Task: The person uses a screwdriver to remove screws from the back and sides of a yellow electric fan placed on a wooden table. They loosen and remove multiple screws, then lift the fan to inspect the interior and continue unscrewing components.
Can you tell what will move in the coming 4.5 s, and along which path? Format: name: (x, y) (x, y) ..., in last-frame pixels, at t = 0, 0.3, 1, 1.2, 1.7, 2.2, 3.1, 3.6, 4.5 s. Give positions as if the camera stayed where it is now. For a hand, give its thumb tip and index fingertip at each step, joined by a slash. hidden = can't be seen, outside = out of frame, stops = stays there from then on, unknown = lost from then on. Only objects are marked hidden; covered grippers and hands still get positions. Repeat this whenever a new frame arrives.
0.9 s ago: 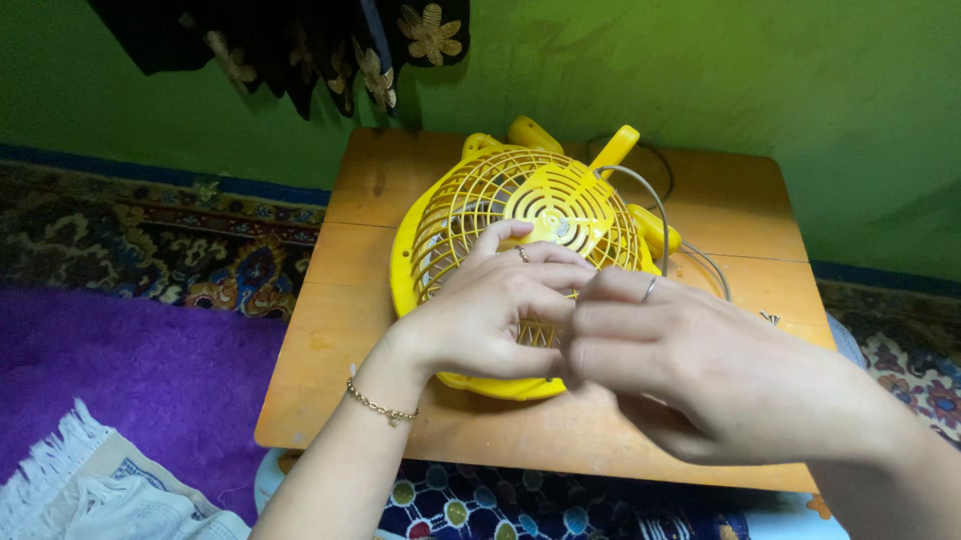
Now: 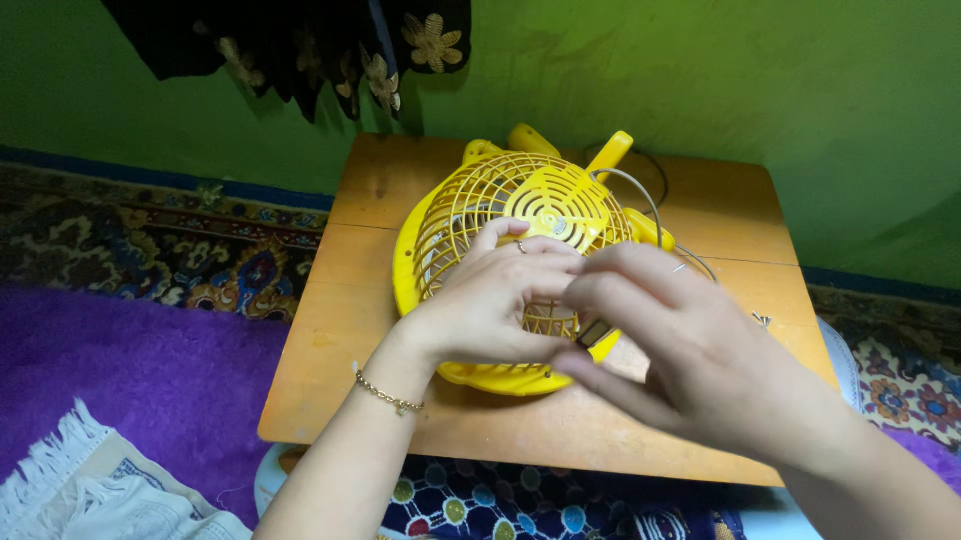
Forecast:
yellow and black screwdriver: (593, 330) hidden hidden hidden (585, 319) (575, 342) (584, 317) (650, 293) (746, 260)
left hand: (587, 367)/(601, 313) (581, 365)/(595, 324) (579, 368)/(594, 319) (572, 366)/(594, 329) (577, 367)/(601, 298) (570, 361)/(600, 297) (578, 367)/(590, 307) (573, 371)/(586, 312) (569, 340)/(586, 286)
right hand: (575, 374)/(578, 325) (593, 364)/(587, 348) (589, 352)/(577, 326) (599, 357)/(570, 357) (580, 340)/(574, 309) (576, 372)/(560, 343) (560, 335)/(568, 309) (558, 363)/(550, 337) (776, 235)/(782, 203)

